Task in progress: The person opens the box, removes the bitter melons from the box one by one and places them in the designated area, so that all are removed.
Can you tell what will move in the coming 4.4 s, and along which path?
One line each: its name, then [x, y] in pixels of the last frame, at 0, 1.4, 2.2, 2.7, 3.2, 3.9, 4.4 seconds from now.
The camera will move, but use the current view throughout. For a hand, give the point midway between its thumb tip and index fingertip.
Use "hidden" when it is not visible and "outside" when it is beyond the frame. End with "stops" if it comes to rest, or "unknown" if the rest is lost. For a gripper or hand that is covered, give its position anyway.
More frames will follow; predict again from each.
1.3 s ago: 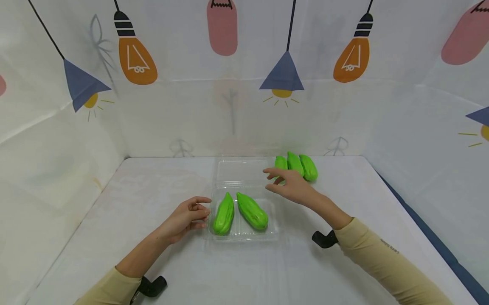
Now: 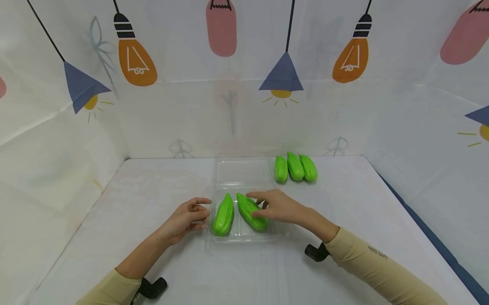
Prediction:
green bitter melon: [252, 213] [250, 213] [251, 206] [252, 203] [256, 199] [265, 187] [271, 180]
right hand: [249, 207] [247, 215] [250, 206] [252, 203] [257, 197] [266, 186] [273, 179]

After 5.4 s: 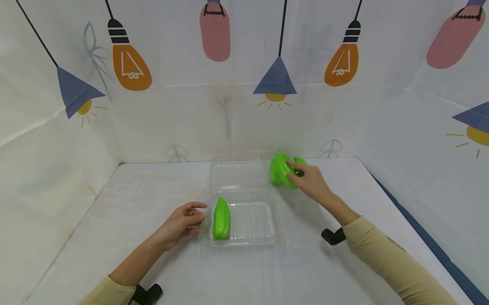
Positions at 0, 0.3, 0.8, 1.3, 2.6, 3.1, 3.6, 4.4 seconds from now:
green bitter melon: [285, 172] [292, 168] [304, 164] [312, 162] [320, 165] [317, 168] stops
right hand: [289, 170] [295, 165] [309, 160] [317, 158] [326, 163] stops

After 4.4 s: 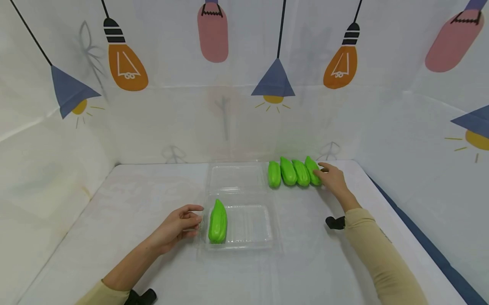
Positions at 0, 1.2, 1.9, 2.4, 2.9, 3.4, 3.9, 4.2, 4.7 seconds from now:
right hand: [320, 167] [323, 163] [303, 163] [284, 167] [263, 180] [247, 194] [236, 207] [231, 212] [223, 215]

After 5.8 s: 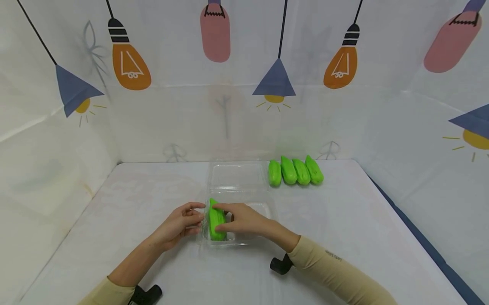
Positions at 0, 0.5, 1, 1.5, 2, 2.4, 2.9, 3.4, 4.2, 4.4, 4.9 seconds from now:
green bitter melon: [217, 220] [217, 220] [219, 219] [225, 215] [232, 209] [240, 202] [251, 191] [258, 184] [273, 178] [277, 175] [290, 169]
right hand: [211, 221] [209, 222] [213, 218] [223, 213] [233, 208] [242, 201] [254, 191] [262, 185] [278, 177] [282, 174] [295, 167]

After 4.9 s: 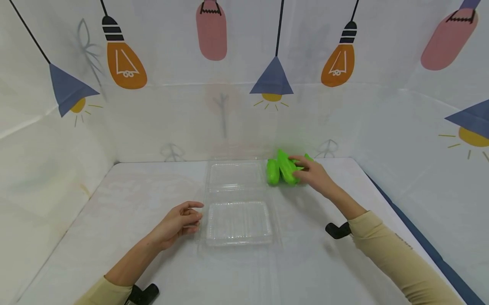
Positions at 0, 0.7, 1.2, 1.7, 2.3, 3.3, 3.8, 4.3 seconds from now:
green bitter melon: [288, 168] [306, 160] [313, 158] [324, 162] [324, 166] [324, 171] stops
right hand: [293, 166] [312, 158] [319, 156] [329, 159] [330, 165] [330, 170] [333, 169] unknown

